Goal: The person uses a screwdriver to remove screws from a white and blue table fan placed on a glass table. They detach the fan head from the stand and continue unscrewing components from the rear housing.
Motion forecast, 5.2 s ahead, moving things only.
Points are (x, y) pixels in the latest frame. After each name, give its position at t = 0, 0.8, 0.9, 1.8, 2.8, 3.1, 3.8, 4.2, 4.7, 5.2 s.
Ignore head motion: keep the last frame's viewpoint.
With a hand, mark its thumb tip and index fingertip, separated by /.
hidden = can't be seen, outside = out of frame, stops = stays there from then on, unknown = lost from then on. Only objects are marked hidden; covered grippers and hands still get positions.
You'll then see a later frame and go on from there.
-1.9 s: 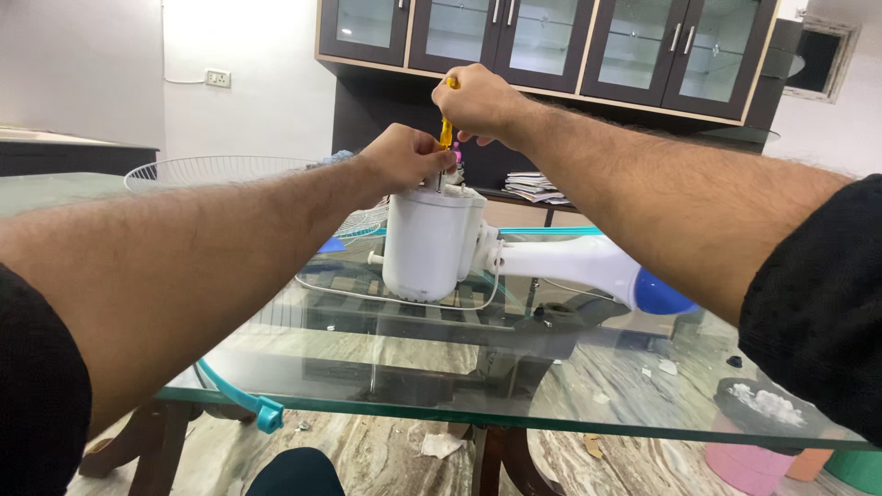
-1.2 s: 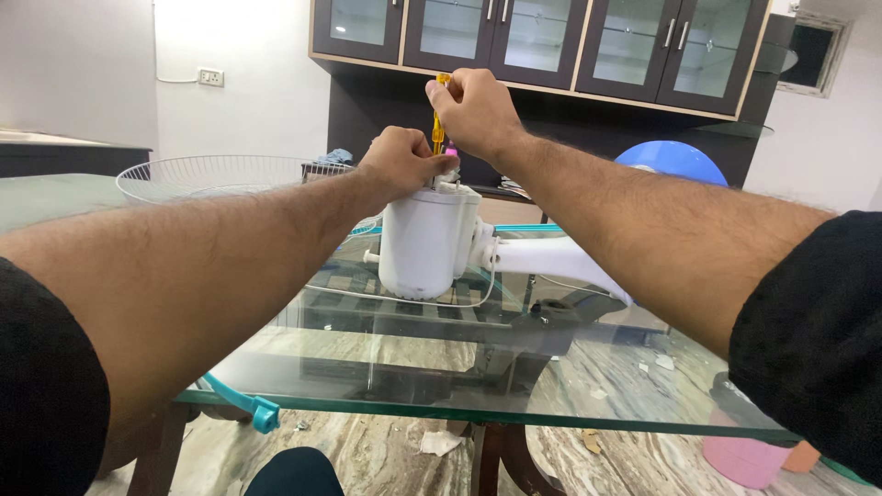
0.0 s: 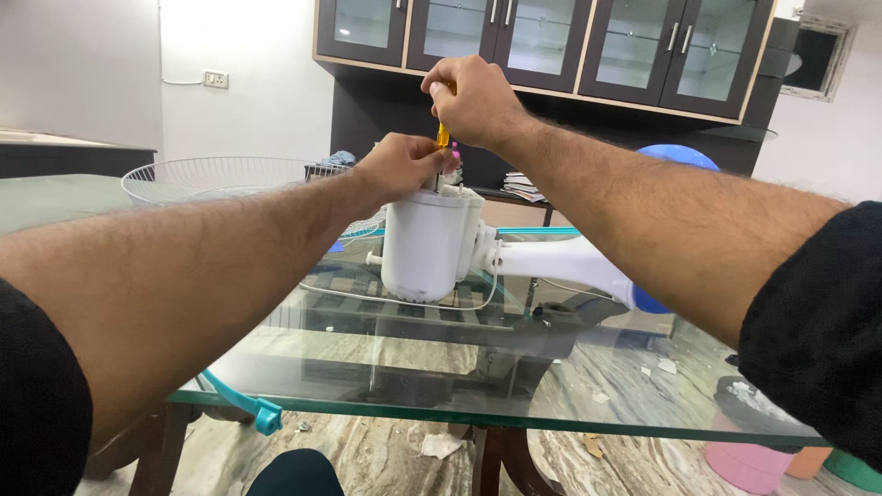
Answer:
yellow-handled screwdriver: (442, 134) (444, 135) (443, 136) (442, 133) (480, 168) (513, 184) (511, 252) stops
left hand: (457, 154)/(451, 171) (458, 157)/(452, 168) (452, 159)/(448, 175) (456, 159)/(434, 178) (438, 185)/(431, 191) (440, 188)/(428, 191) (428, 193)/(420, 194) (437, 166)/(425, 171) (338, 255)/(328, 256) (354, 206)/(345, 228)
right hand: (439, 86)/(429, 89) (429, 82)/(425, 93) (428, 86)/(427, 93) (426, 86)/(429, 100) (484, 143)/(488, 164) (537, 166)/(518, 181) (522, 264)/(519, 255) (515, 260)/(510, 252) (521, 260)/(518, 248) (517, 258)/(515, 248)

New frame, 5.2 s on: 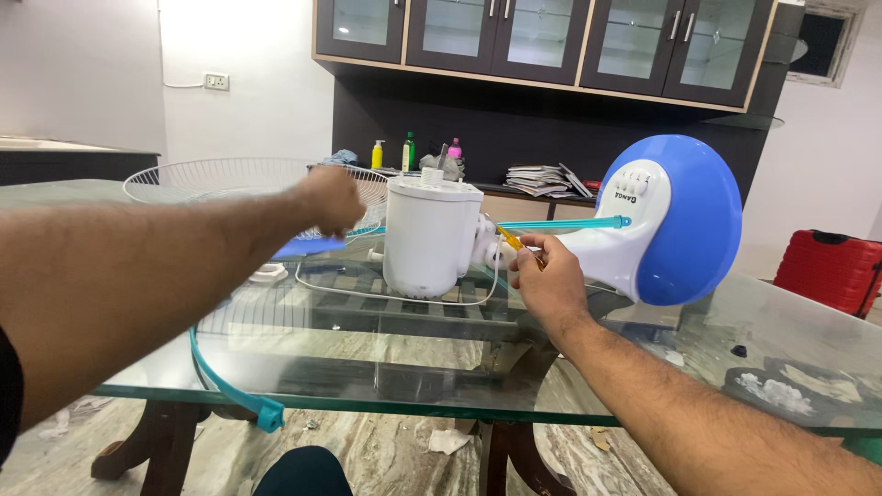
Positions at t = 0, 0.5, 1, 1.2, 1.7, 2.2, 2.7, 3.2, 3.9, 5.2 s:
yellow-handled screwdriver: (513, 242) (527, 241) (553, 227) (549, 231) (533, 242) (526, 246) (519, 240) (517, 240) (525, 233) (498, 184)
white and blue table fan: (579, 251) (580, 251) (588, 248) (587, 244) (578, 241) (573, 242) (575, 242) (572, 241) (576, 241) (550, 251)
left hand: (358, 203)/(349, 226) (463, 159)/(445, 162) (444, 159)/(434, 173) (428, 172)/(423, 170) (418, 239)/(420, 190) (408, 289)/(417, 216) (471, 262)/(474, 226) (466, 268)/(470, 236) (475, 263)/(468, 232) (463, 266)/(455, 251)
right hand: (522, 252)/(520, 243) (533, 259)/(528, 247) (548, 244)/(547, 249) (545, 247)/(545, 253) (532, 258)/(531, 266) (523, 264)/(527, 269) (519, 258)/(517, 261) (517, 259)/(516, 263) (524, 250)/(521, 253) (491, 156)/(489, 171)

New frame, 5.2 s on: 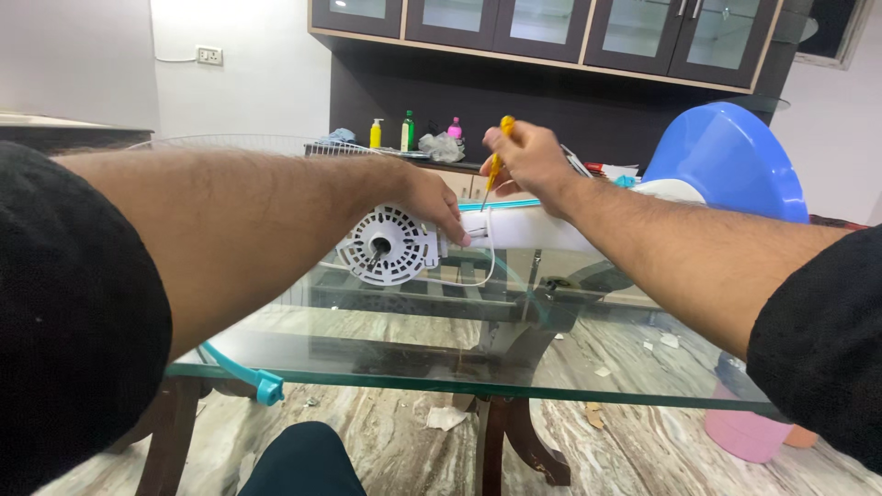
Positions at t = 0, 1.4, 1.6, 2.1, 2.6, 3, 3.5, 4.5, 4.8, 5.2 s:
yellow-handled screwdriver: (496, 161) (480, 170) (478, 173) (478, 168) (489, 173) (502, 169) (491, 170) (492, 167) (493, 172) (499, 172)
white and blue table fan: (549, 230) (545, 246) (542, 246) (548, 239) (556, 248) stops
left hand: (461, 245)/(452, 231) (461, 226)/(446, 221) stops
right hand: (490, 132)/(488, 148) (471, 177)/(472, 190) (473, 178)/(475, 188) (474, 177)/(475, 184) (486, 175)/(482, 175) (502, 166)/(493, 167) (493, 170)/(488, 171) (493, 172)/(488, 171) (494, 179)/(491, 161) (497, 179)/(495, 166)

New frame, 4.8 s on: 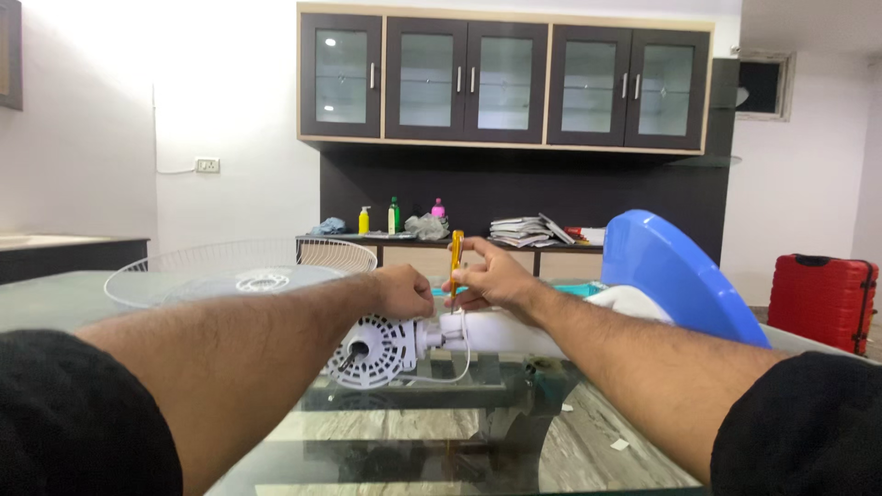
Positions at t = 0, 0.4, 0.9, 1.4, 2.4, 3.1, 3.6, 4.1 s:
left hand: (426, 316)/(424, 312) (427, 313)/(422, 313) (428, 312)/(423, 312) (444, 278)/(448, 278) (456, 251)/(461, 258) (462, 254)/(463, 262) (457, 247)/(457, 254) (456, 250)/(451, 256)
right hand: (456, 271)/(454, 253) (458, 270)/(457, 257) (456, 271)/(456, 265) (450, 272)/(451, 272) (442, 281)/(443, 290) (447, 274)/(450, 289) stops

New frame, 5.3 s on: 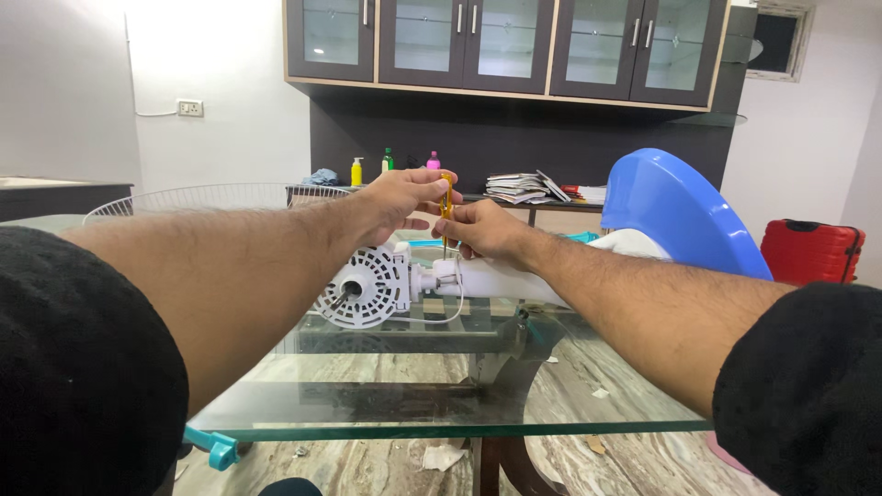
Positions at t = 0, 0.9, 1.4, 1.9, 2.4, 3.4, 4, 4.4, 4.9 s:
yellow-handled screwdriver: (446, 211) (446, 211) (442, 210) (446, 212) (430, 209) (397, 159) (406, 159) (408, 167) (417, 167)
white and blue table fan: (522, 282) (522, 282) (522, 282) (522, 282) (529, 273) (509, 208) stops
left hand: (446, 179)/(457, 181) (449, 181)/(450, 189) (448, 189)/(434, 183) (452, 187)/(451, 195) (438, 181)/(427, 191) (411, 136)/(398, 146) (423, 150)/(403, 150) (424, 169)/(421, 176) (441, 182)/(420, 183)
right hand: (437, 223)/(439, 241) (436, 225)/(439, 242) (434, 231)/(434, 242) (438, 229)/(437, 245) (462, 278)/(479, 263) (436, 235)/(442, 197) stops

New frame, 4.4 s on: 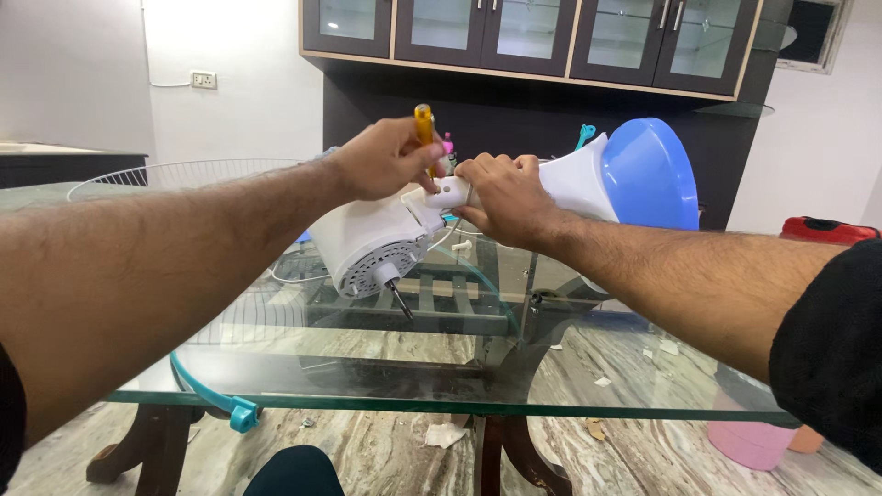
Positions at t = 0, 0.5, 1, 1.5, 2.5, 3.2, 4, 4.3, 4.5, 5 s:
yellow-handled screwdriver: (427, 145) (436, 145) (429, 142) (432, 172) (437, 183) stops
white and blue table fan: (531, 193) (532, 192) (535, 199) (536, 229) (522, 242) stops
left hand: (443, 147)/(440, 154) (460, 161)/(438, 162) (453, 150)/(426, 160) (453, 181)/(439, 189) (448, 185)/(446, 183) (443, 188)/(446, 187) (449, 193)/(439, 196) (446, 187)/(445, 191) (448, 190)/(435, 193) (448, 196)/(441, 198)
right hand: (456, 218)/(463, 180) (455, 217)/(464, 179) (456, 223)/(464, 190) (461, 248)/(470, 225) (428, 150)/(442, 153) (431, 153)/(429, 154) (422, 162)/(428, 150) (417, 160)/(420, 151) (413, 161)/(407, 153) (422, 152)/(411, 154)

